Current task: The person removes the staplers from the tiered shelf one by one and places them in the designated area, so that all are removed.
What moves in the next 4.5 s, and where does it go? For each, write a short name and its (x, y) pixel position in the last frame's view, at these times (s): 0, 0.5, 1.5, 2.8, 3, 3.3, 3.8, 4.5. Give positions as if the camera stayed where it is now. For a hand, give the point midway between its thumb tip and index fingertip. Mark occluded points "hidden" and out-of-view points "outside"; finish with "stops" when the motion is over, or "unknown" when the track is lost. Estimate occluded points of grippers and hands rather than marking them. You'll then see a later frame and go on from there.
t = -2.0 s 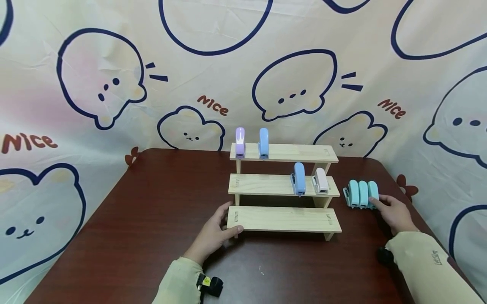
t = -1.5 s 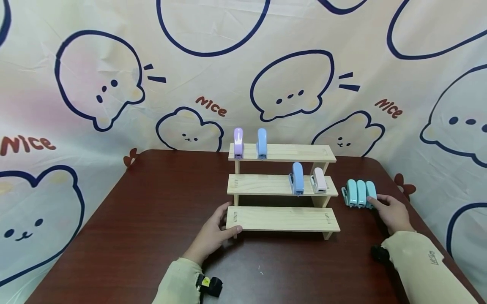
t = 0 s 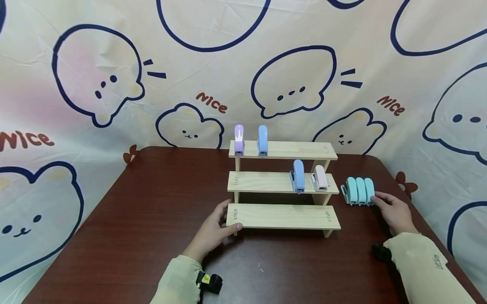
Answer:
right hand: (369, 194) (370, 193) (364, 175) (330, 148) (324, 147) (320, 147) (305, 148) (281, 147)

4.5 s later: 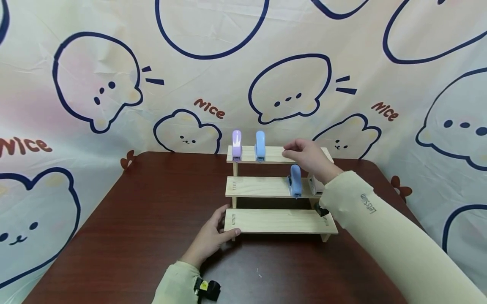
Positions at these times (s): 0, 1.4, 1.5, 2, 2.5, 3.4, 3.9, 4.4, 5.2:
blue stapler: (260, 145) (260, 145) (260, 145) (267, 145) (281, 145) (311, 146) (320, 149) (339, 154) (361, 168)
right hand: (278, 151) (255, 145) (256, 145) (261, 144) (277, 144) (307, 147) (317, 150) (336, 153) (358, 166)

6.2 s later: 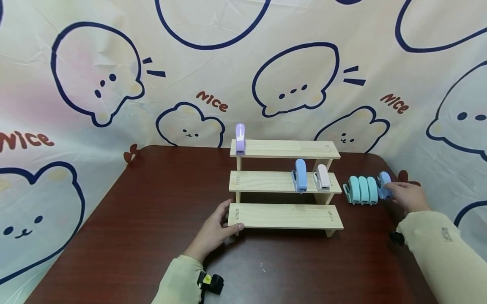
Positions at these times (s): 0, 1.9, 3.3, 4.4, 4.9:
right hand: (384, 184) (384, 193) (338, 220) (304, 188) (296, 174)

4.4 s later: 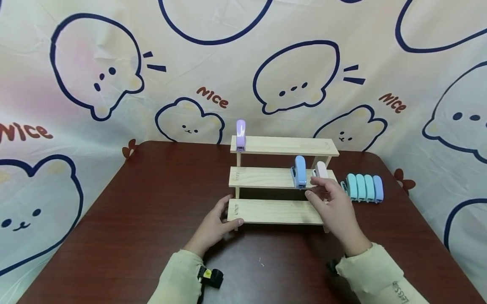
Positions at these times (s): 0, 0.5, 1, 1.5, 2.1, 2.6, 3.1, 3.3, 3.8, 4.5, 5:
blue stapler: (300, 171) (300, 171) (299, 172) (303, 173) (328, 184) (350, 190) (367, 188) (373, 186) (389, 180) (386, 184) (388, 185)
right hand: (304, 185) (296, 171) (294, 165) (299, 167) (325, 179) (346, 186) (363, 184) (368, 181) (387, 176) (386, 182) (386, 184)

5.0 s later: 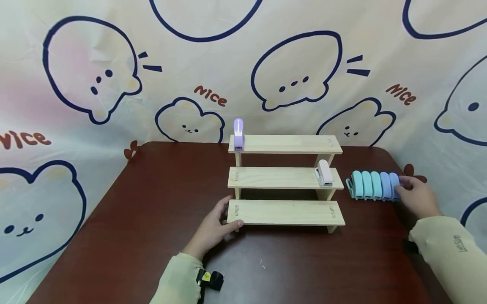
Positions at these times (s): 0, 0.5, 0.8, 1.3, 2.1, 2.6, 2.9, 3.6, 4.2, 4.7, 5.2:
blue stapler: (394, 186) (417, 187) stops
purple stapler: (238, 134) (238, 134) (238, 134) (238, 134) (238, 134) (238, 134) (238, 134) (238, 134) (239, 135) (241, 135) (249, 138)

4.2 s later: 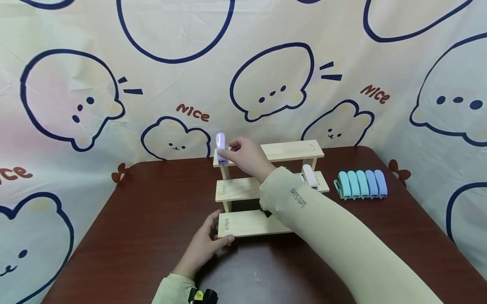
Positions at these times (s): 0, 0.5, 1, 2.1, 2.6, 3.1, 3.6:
purple stapler: (221, 147) (224, 147) (232, 149) (282, 145) (325, 147) (358, 154) (384, 161)
right hand: (218, 149) (218, 151) (226, 154) (279, 150) (320, 150) (354, 154) (384, 162)

